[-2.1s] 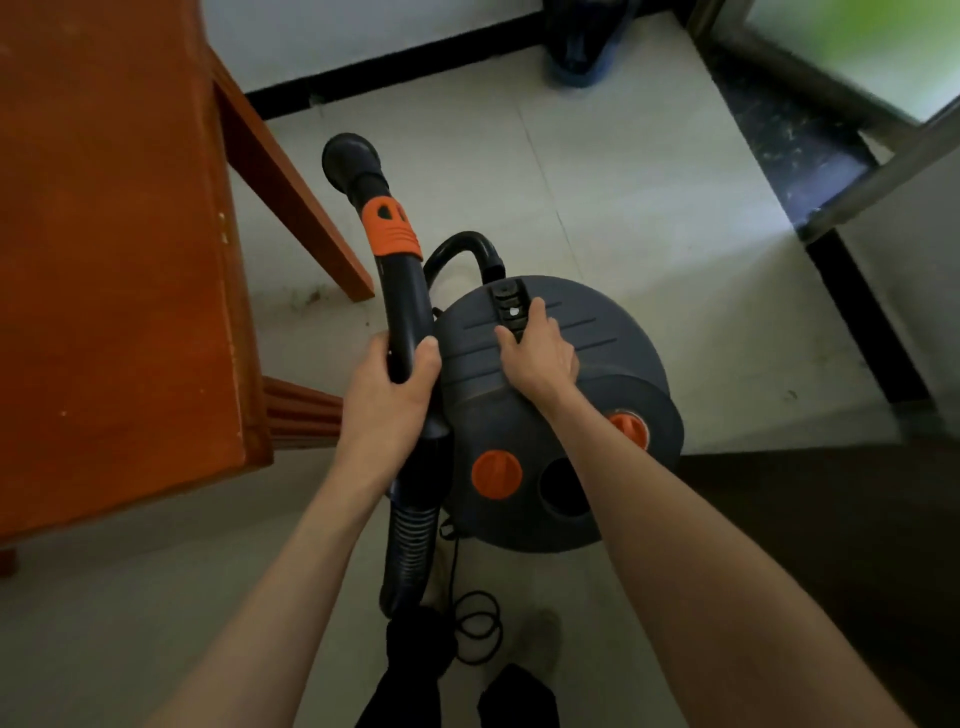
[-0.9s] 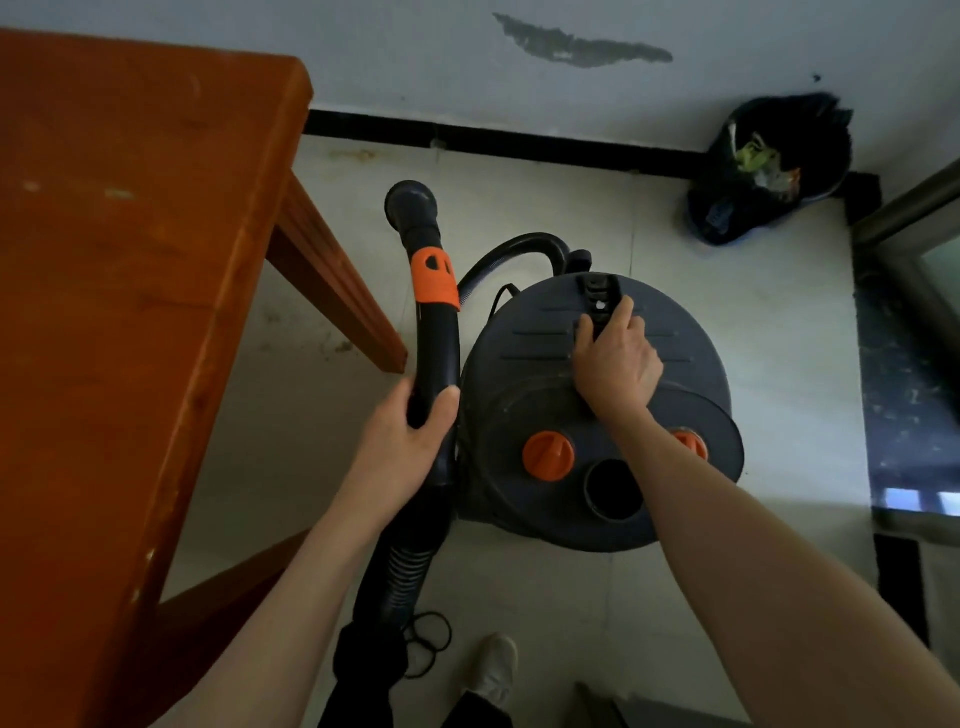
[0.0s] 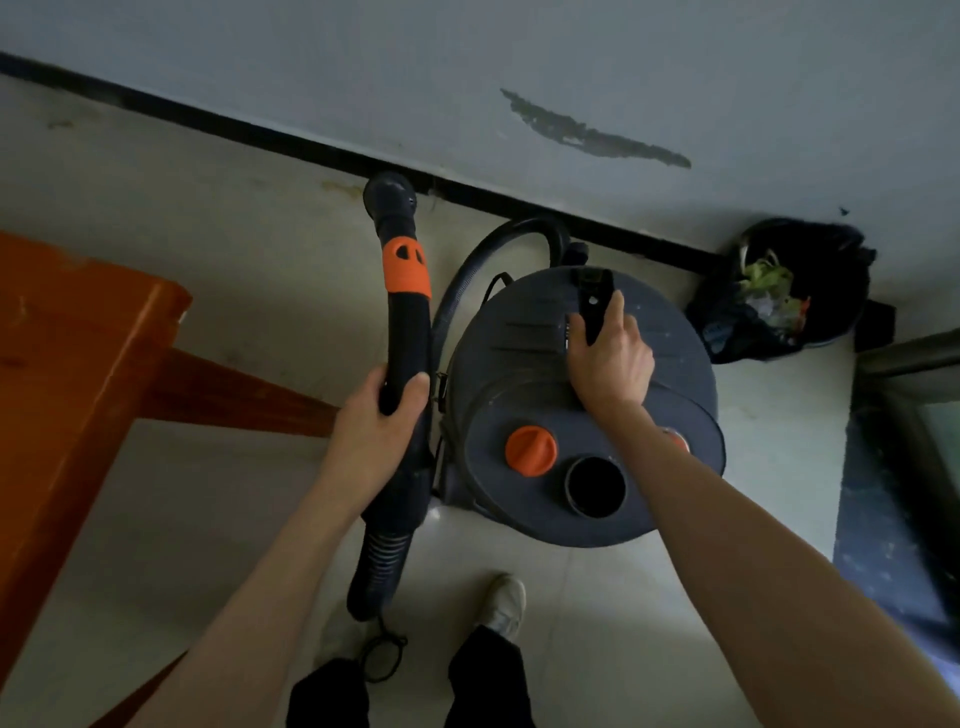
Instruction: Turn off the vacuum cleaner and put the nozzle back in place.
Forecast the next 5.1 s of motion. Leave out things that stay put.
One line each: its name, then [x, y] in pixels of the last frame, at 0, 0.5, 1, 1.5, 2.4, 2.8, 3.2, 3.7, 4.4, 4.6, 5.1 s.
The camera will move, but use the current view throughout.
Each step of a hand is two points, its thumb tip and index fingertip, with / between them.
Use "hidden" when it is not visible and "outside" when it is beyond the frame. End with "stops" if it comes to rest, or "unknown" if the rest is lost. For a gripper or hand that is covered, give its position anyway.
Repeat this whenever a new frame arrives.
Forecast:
grey canister vacuum cleaner: [582, 402] [600, 317] [587, 254] [603, 247] [613, 272] stops
black and orange hose wand with brush nozzle: [408, 330] [378, 234] [422, 205] [434, 198] outside outside outside outside outside outside outside
left hand: [423, 369]/[421, 371] [403, 253]/[410, 265] [452, 213]/[454, 223] [468, 201]/[467, 213] outside outside outside outside outside outside outside
right hand: [577, 314]/[620, 285] [568, 214]/[594, 176] [553, 152]/[563, 112] [571, 155]/[569, 112] [280, 25]/[306, 93] outside outside outside outside outside outside

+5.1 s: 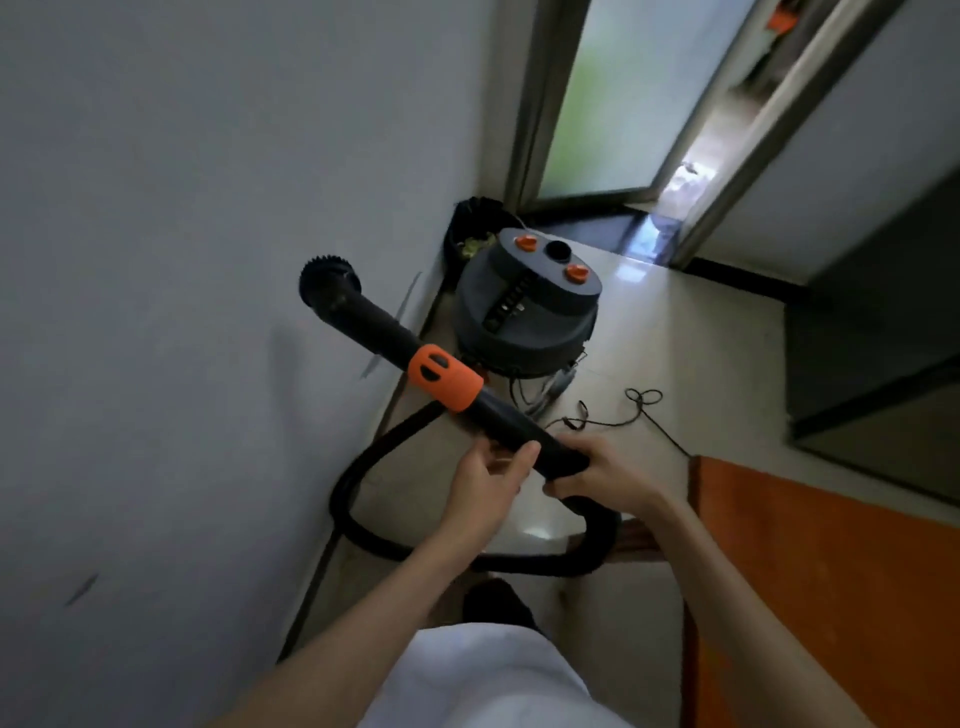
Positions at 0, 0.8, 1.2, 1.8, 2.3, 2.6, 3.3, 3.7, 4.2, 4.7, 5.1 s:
black and orange hose wand with brush nozzle: [487, 410] [585, 696] outside outside [464, 646] [460, 618] [512, 638] [540, 661] [540, 659] [532, 616] [547, 612]
left hand: [533, 443]/[523, 426] outside outside outside [471, 642]/[461, 660] [468, 606]/[468, 613] [522, 631]/[519, 642] [551, 665]/[548, 670] [536, 657]/[536, 672] outside/[503, 710] [480, 699]/[499, 658]
right hand: [539, 493]/[529, 465] outside outside outside [452, 672]/[441, 679] [455, 628]/[443, 640] [507, 654]/[491, 664] [538, 683]/[524, 691] [535, 666]/[525, 671] [523, 624]/[524, 629] [533, 618]/[534, 615]

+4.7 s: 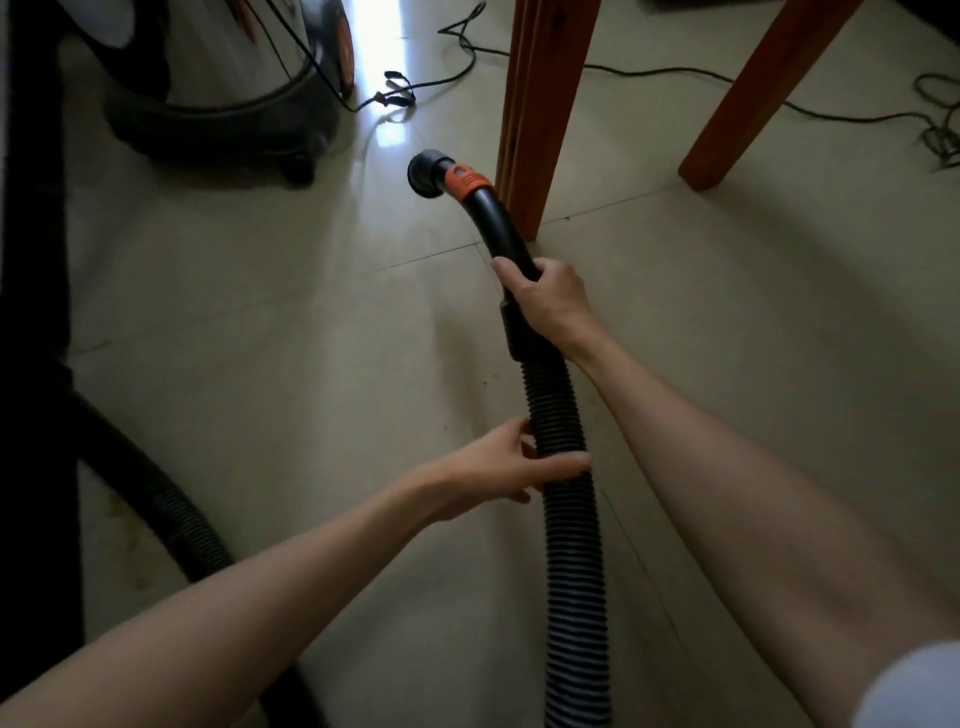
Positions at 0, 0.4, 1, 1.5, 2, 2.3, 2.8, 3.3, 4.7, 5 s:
black and orange hose wand with brush nozzle: [498, 233] [514, 157] [440, 159] [408, 225] [397, 296] [452, 323] [456, 313] [451, 298] [448, 280] [427, 260]
left hand: [591, 459]/[565, 435] [509, 451]/[497, 375] [243, 369]/[268, 316] [327, 382]/[309, 320] [362, 347]/[360, 331] [441, 350]/[410, 349] [457, 324]/[431, 321] [460, 301]/[431, 318] [455, 284]/[423, 299] [434, 261]/[413, 278]
right hand: [491, 257]/[502, 283] [497, 197]/[498, 220] [361, 208]/[361, 220] [377, 213]/[382, 217] [401, 259]/[392, 279] [479, 278]/[459, 297] [477, 276]/[460, 296] [465, 268]/[454, 284] [458, 244]/[449, 266] [430, 232]/[423, 252]

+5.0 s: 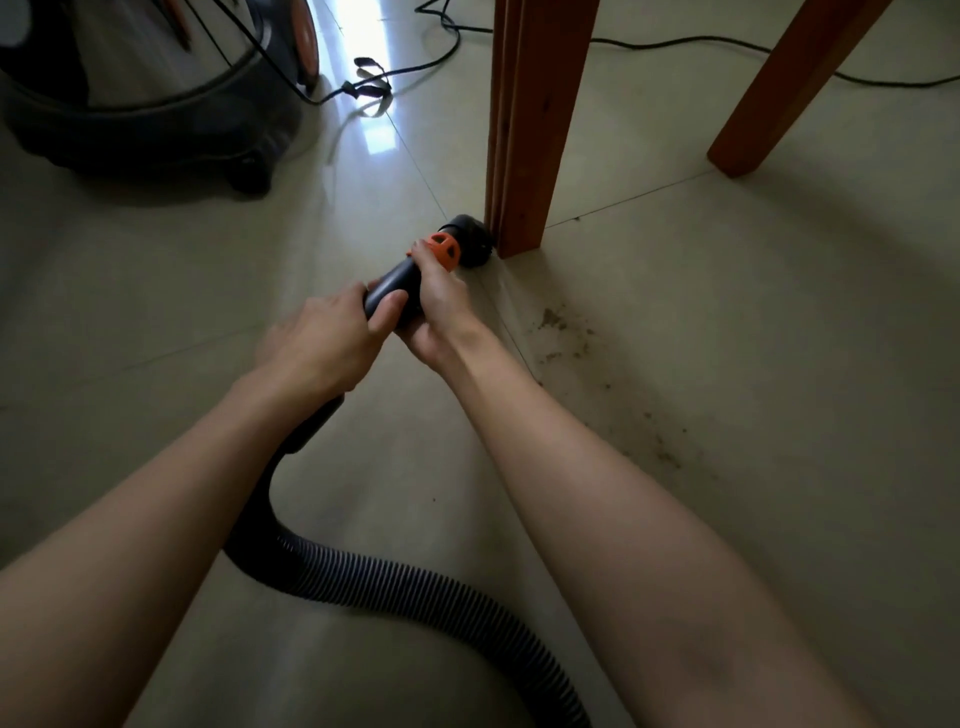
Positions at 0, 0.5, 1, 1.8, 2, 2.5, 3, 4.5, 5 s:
black and orange hose wand with brush nozzle: [398, 285] [381, 251] [367, 317] [398, 385] [406, 393] [425, 392] [430, 378] [468, 375] [481, 366]
left hand: [402, 288]/[378, 312] [389, 249]/[359, 283] [378, 323]/[348, 337] [396, 391]/[354, 436] [401, 407]/[368, 445] [422, 403]/[391, 441] [433, 384]/[405, 425] [487, 374]/[451, 411] [486, 363]/[453, 404]
right hand: [401, 247]/[394, 273] [384, 222]/[387, 247] [375, 286]/[367, 309] [417, 341]/[400, 364] [424, 349]/[422, 356] [456, 336]/[432, 349] [481, 318]/[450, 342] [526, 329]/[497, 341] [504, 326]/[482, 344]

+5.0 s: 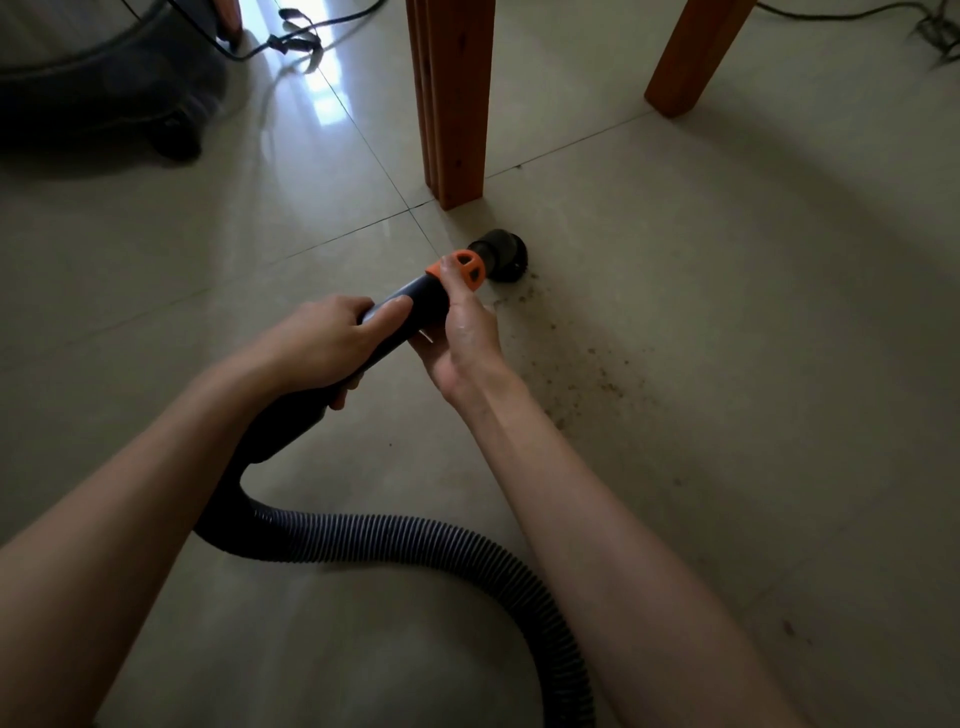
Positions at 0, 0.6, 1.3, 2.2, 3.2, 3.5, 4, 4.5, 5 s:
black and orange hose wand with brush nozzle: [415, 305] [465, 305] [352, 354] [264, 513] [373, 401] [394, 370] [420, 357] [487, 327] [402, 371]
left hand: [414, 297]/[391, 343] [462, 304]/[425, 338] [340, 359]/[322, 404] [254, 517]/[237, 571] [365, 388]/[348, 437] [387, 357]/[369, 408] [420, 343]/[392, 392] [493, 314]/[457, 356] [399, 361]/[374, 407]
right hand: [434, 264]/[420, 287] [490, 272]/[469, 293] [368, 310]/[358, 327] [277, 473]/[273, 482] [389, 357]/[379, 380] [409, 330]/[398, 355] [436, 322]/[420, 343] [510, 292]/[480, 320] [427, 333]/[404, 356]

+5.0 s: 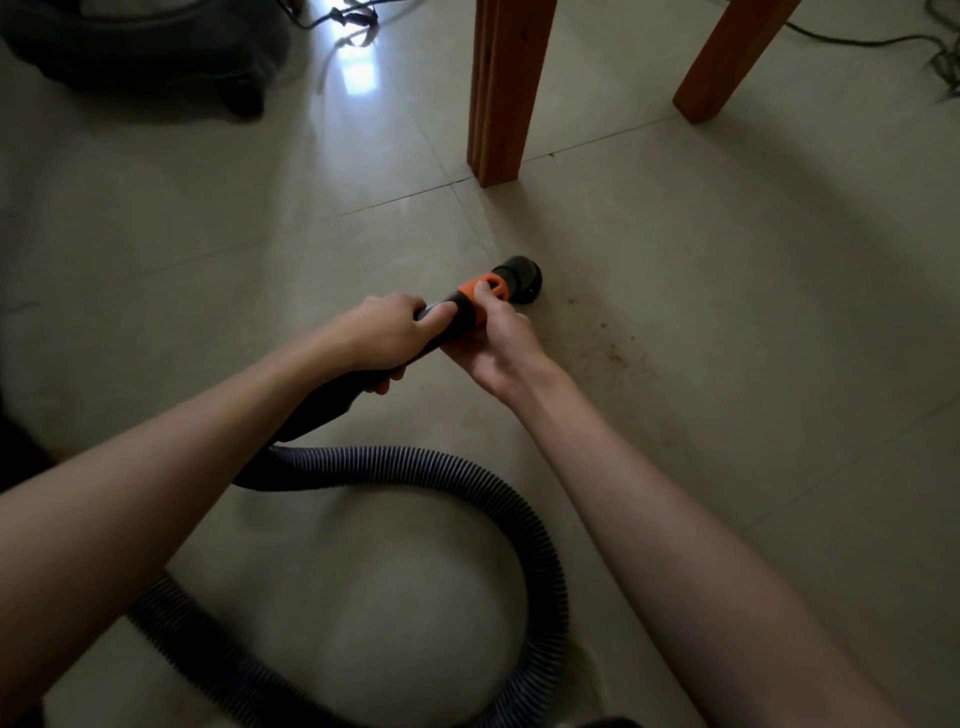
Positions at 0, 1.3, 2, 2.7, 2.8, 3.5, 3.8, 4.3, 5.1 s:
black and orange hose wand with brush nozzle: [451, 315] [293, 464] [390, 416] [415, 391] [406, 394] [395, 438] [422, 441] [466, 450] [439, 466]
left hand: [455, 303]/[426, 342] [319, 432]/[300, 467] [411, 405]/[367, 432] [440, 379]/[393, 409] [430, 382]/[384, 414] [424, 437]/[368, 457] [454, 442]/[399, 462] [498, 454]/[440, 473] [477, 478]/[427, 489]
right hand: [473, 287]/[453, 303] [343, 410]/[346, 435] [448, 371]/[443, 388] [470, 356]/[462, 369] [464, 362]/[456, 374] [464, 407]/[458, 418] [493, 412]/[479, 422] [519, 406]/[500, 415] [506, 429]/[490, 436]

